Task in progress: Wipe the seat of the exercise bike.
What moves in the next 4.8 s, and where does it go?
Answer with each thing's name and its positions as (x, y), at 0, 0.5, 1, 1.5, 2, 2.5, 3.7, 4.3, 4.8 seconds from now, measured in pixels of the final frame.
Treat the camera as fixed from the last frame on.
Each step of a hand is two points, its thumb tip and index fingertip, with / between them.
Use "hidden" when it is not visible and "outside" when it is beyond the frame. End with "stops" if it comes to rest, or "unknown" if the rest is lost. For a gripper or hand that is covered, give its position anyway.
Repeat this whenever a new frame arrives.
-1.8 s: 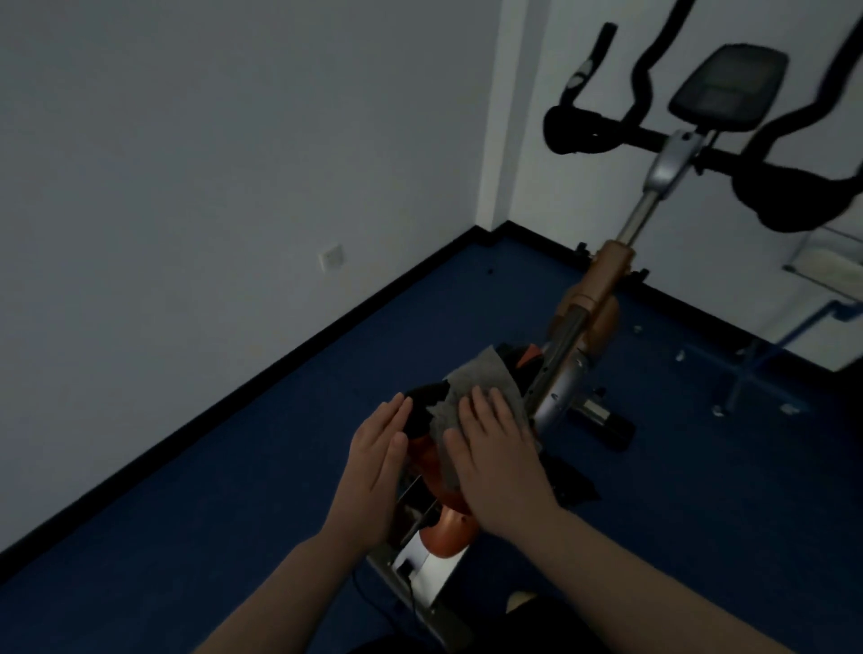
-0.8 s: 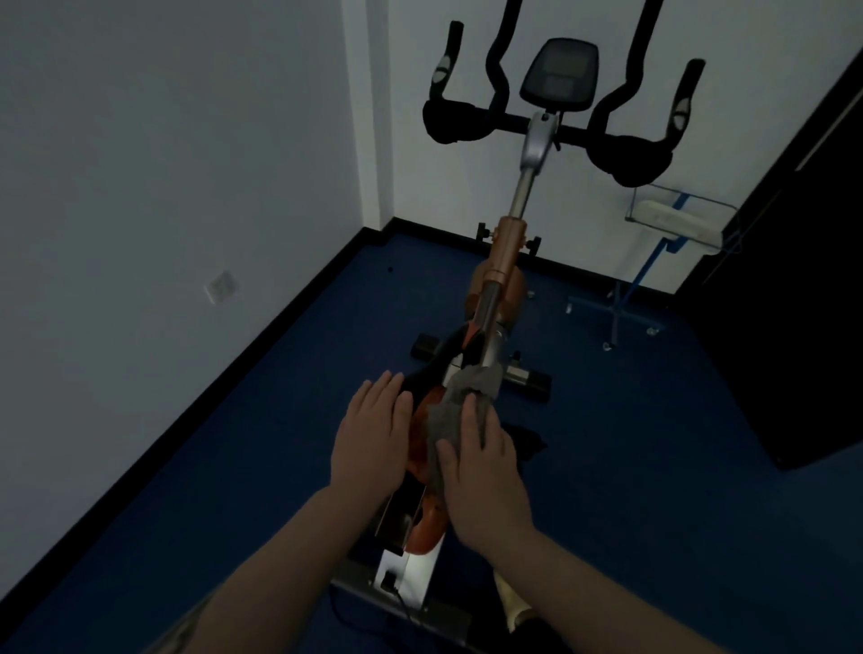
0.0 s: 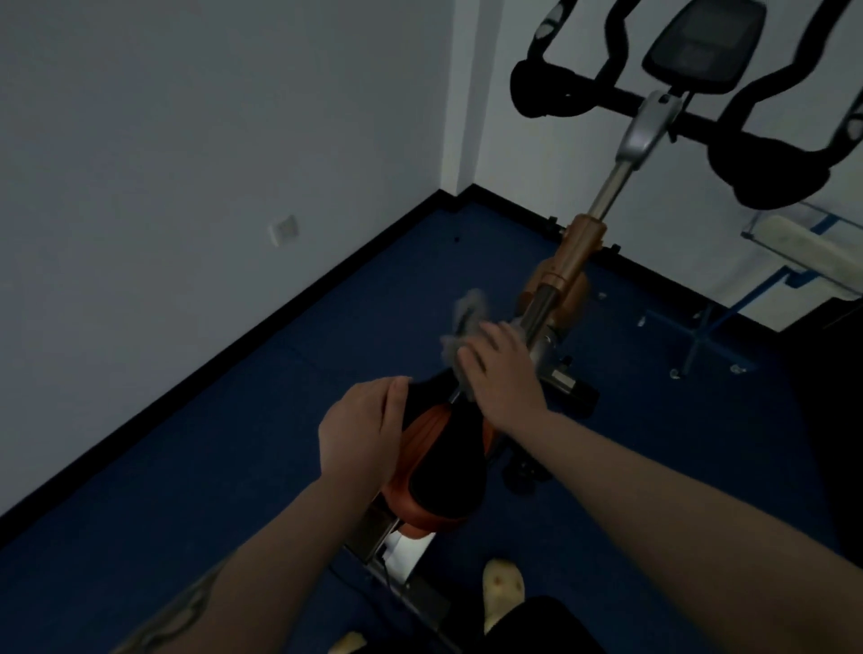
gray cleaning rag: (472, 337) (476, 369) (428, 389) (369, 408) (353, 453) (354, 423) (357, 429) (378, 416) (461, 367)
left hand: (394, 377)/(409, 380) (384, 379)/(399, 380) (410, 423)/(351, 393) (457, 463)/(330, 432) (461, 467)/(358, 434) (462, 467)/(338, 435) (460, 472)/(338, 435) (459, 471)/(331, 443) (458, 468)/(376, 395)
right hand: (463, 348)/(457, 348) (470, 347)/(457, 347) (409, 367)/(413, 373) (334, 397)/(347, 420) (327, 460)/(334, 457) (328, 414)/(313, 391) (323, 418)/(343, 428) (352, 399)/(355, 407) (457, 347)/(460, 354)

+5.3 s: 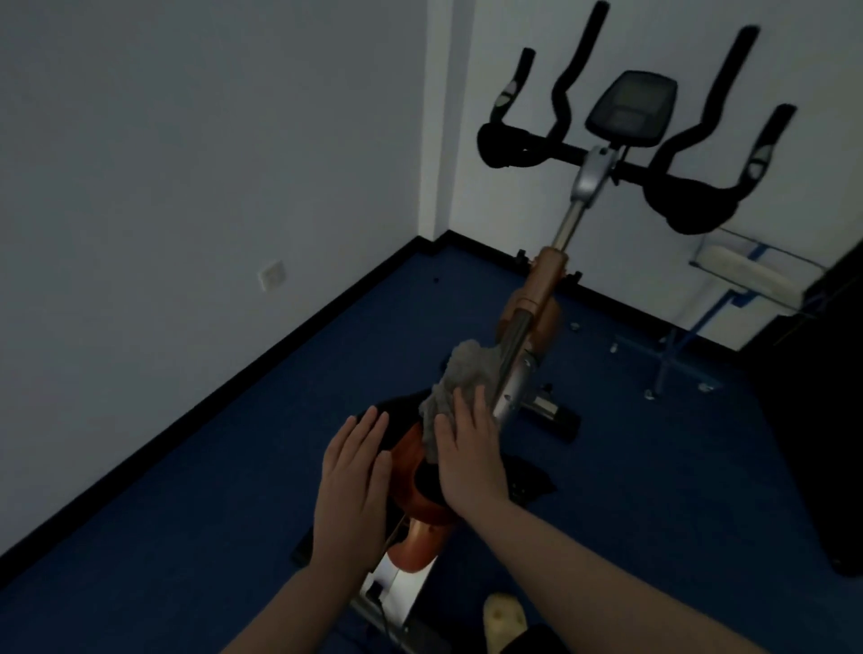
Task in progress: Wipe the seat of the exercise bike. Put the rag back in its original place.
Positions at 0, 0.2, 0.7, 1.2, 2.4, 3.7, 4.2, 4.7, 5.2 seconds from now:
gray cleaning rag: (461, 382) (460, 403) (448, 427) (523, 468) outside outside outside (795, 245) (767, 256)
left hand: (386, 444)/(385, 410) (378, 450)/(385, 414) (370, 454)/(381, 420) (505, 427)/(512, 384) outside outside (841, 207)/(834, 213) (768, 220)/(764, 227) (744, 225)/(743, 230)
right hand: (440, 412)/(458, 382) (434, 435)/(459, 404) (430, 458)/(446, 421) (527, 484)/(539, 453) outside outside outside (801, 236)/(804, 237) (784, 252)/(788, 254)

